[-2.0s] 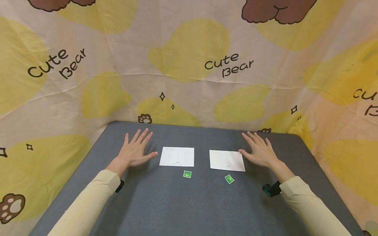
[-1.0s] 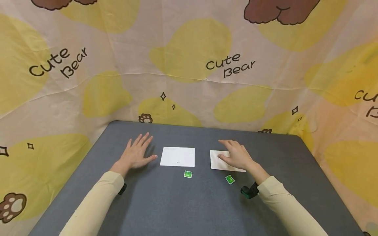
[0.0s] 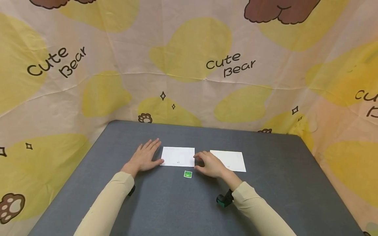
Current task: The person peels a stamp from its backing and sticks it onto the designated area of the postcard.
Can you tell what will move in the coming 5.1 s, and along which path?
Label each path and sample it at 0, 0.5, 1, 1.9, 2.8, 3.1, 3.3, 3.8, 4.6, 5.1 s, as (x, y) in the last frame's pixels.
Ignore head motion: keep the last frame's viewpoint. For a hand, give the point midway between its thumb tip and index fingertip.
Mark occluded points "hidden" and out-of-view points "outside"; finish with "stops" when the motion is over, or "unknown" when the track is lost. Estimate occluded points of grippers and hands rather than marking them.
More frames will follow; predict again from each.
green postage stamp: (188, 174) (188, 174) (188, 174) (188, 174) (187, 174) (187, 174) (187, 175) (189, 172) (197, 160) (197, 159)
right hand: (193, 163) (187, 171) (186, 172) (186, 173) (187, 172) (187, 172) (187, 172) (190, 169) (198, 159) (198, 158)

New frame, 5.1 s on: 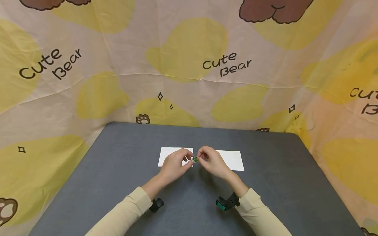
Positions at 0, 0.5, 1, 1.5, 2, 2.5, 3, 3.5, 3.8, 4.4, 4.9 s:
green postage stamp: (195, 159) (196, 160) (198, 157) (199, 158) (200, 157) (201, 155) (201, 156) (200, 155) (200, 155) (199, 158) (200, 159)
right hand: (196, 158) (196, 159) (200, 157) (200, 158) (201, 157) (202, 155) (201, 155) (204, 153) (201, 155) (199, 158) (198, 160)

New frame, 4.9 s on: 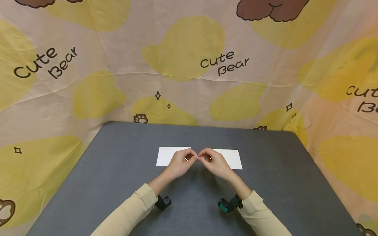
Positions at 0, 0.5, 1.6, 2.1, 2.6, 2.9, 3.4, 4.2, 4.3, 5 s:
green postage stamp: (198, 158) (198, 158) (194, 161) (192, 161) (191, 161) (188, 161) stops
small white backing paper: hidden hidden (198, 159) (199, 159) (198, 159) (199, 159) (195, 168) (195, 175) stops
left hand: (195, 159) (195, 159) (189, 161) (186, 162) (183, 162) stops
right hand: (196, 159) (197, 159) (199, 159) (201, 158) (201, 159) (201, 159) (197, 167) (196, 174) (196, 173) (196, 166)

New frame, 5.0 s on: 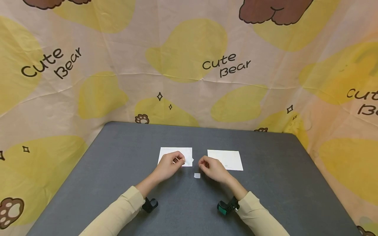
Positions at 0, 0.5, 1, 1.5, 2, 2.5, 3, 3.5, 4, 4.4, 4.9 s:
left hand: (182, 162) (184, 162) (186, 163) (185, 161) (186, 161) (186, 161) (185, 160) (186, 161) (187, 161) (186, 161) (176, 156)

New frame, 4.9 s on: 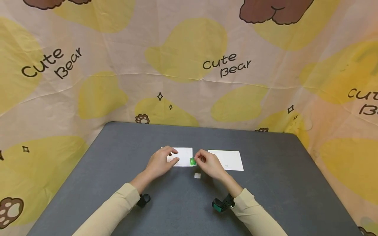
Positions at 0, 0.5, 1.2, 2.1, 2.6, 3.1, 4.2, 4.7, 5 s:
green postage stamp: (193, 162) (193, 160) (196, 159) (195, 155) (192, 153) (190, 152) stops
left hand: (176, 156) (166, 153) (164, 155) unknown
right hand: (193, 160) (194, 158) (197, 158) (195, 154) (193, 152) (190, 150) stops

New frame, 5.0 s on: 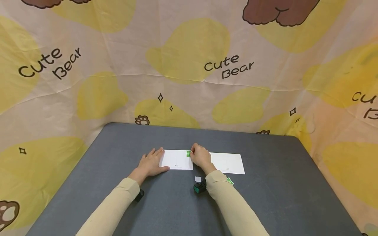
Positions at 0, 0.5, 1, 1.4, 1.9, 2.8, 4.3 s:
right hand: (189, 153) (189, 150) (187, 153) (186, 157) (185, 159) (186, 160) (189, 160)

